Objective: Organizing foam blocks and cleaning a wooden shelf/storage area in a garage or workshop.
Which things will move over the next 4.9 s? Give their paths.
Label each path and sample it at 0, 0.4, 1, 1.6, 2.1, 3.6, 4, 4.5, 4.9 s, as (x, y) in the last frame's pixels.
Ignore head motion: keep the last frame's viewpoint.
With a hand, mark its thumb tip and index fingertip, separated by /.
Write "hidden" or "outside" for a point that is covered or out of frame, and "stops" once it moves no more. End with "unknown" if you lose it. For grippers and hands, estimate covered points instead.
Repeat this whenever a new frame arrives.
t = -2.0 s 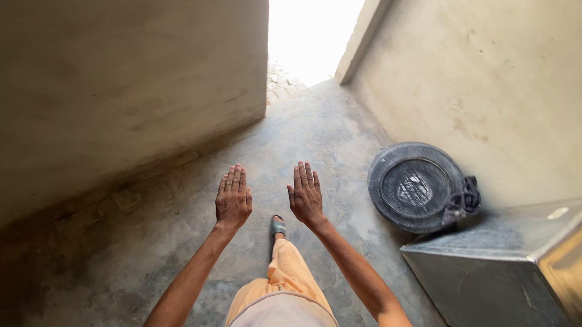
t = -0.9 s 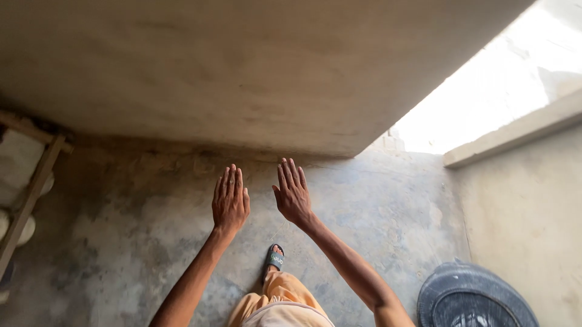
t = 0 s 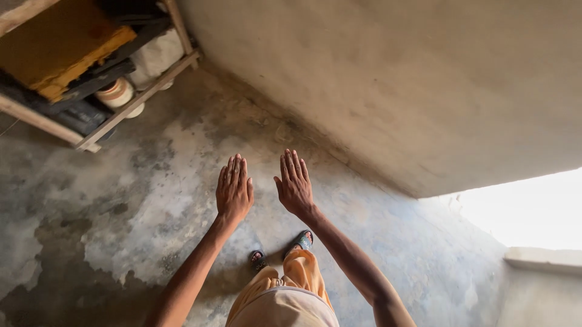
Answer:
left hand: (250, 180)/(242, 159) (197, 188)/(181, 168) (124, 219)/(96, 209) (75, 263)/(42, 267) (26, 299)/outside outside outside outside outside
right hand: (276, 178)/(283, 155) (220, 187)/(222, 161) (150, 202)/(140, 176) (92, 227)/(70, 209) (42, 257)/(12, 243) outside outside outside outside

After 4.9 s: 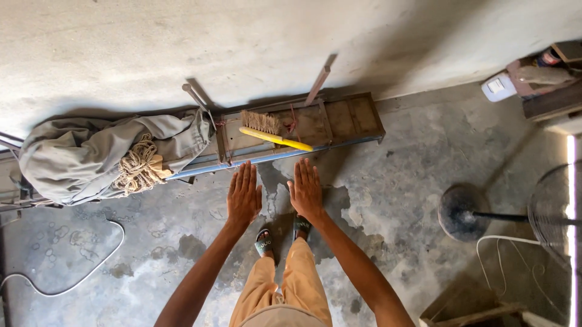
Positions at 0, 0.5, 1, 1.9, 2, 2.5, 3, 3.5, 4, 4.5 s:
yellow-handled hand brush: (270, 133) (270, 133) (270, 133) (249, 131) (249, 131) (259, 136) (315, 148) (471, 191) outside outside
left hand: (260, 186)/(252, 166) (270, 195)/(259, 176) (261, 182)/(249, 167) (262, 174)/(250, 159) (261, 174)/(250, 159) (262, 175)/(251, 160) (275, 180)/(264, 163) (332, 194)/(330, 174) (384, 217)/(391, 198) (420, 239)/(433, 224)
right hand: (288, 182)/(297, 162) (292, 186)/(298, 166) (278, 171)/(282, 153) (284, 157)/(280, 153) (283, 159)/(280, 153) (286, 169)/(283, 157) (304, 185)/(303, 174) (352, 203)/(356, 193) (398, 235)/(408, 224) (425, 266)/(437, 259)

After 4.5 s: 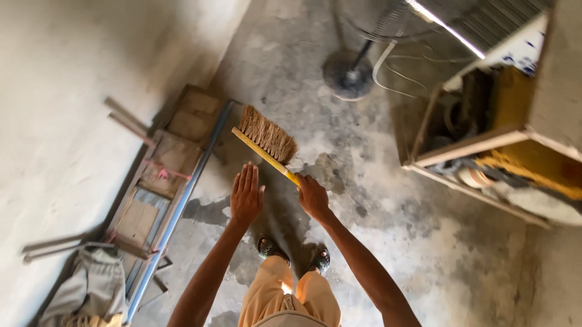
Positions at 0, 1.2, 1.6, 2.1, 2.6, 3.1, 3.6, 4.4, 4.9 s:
yellow-handled hand brush: (268, 147) (414, 189) (465, 220) (480, 224) (482, 205) (489, 204) (499, 217) (494, 218) (476, 230)
left hand: (262, 186)/(254, 166) (348, 206)/(352, 184) (383, 220)/(393, 200) (397, 220)/(412, 203) (404, 210)/(419, 193) (416, 211)/(430, 194) (426, 216)/(442, 201) (418, 217)/(431, 202) (404, 215)/(417, 204)
right hand: (298, 188)/(296, 174) (376, 233)/(383, 219) (402, 256)/(414, 246) (410, 260)/(423, 252) (416, 245)/(429, 238) (419, 243)/(433, 237) (427, 251)/(441, 246) (425, 250)/(439, 246) (408, 240)/(422, 240)

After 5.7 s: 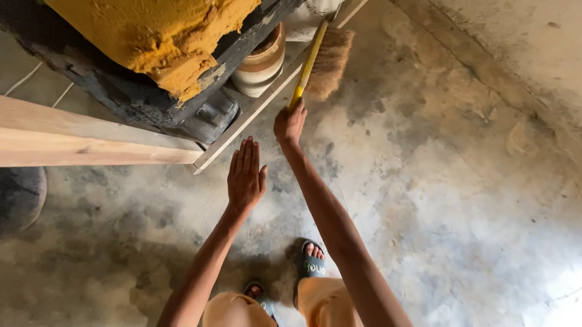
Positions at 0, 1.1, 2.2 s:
left hand: (266, 167)/(255, 142) (264, 162)/(256, 138) (253, 159)/(244, 135)
right hand: (285, 107)/(302, 95) (271, 87)/(298, 80) (267, 132)/(273, 108)

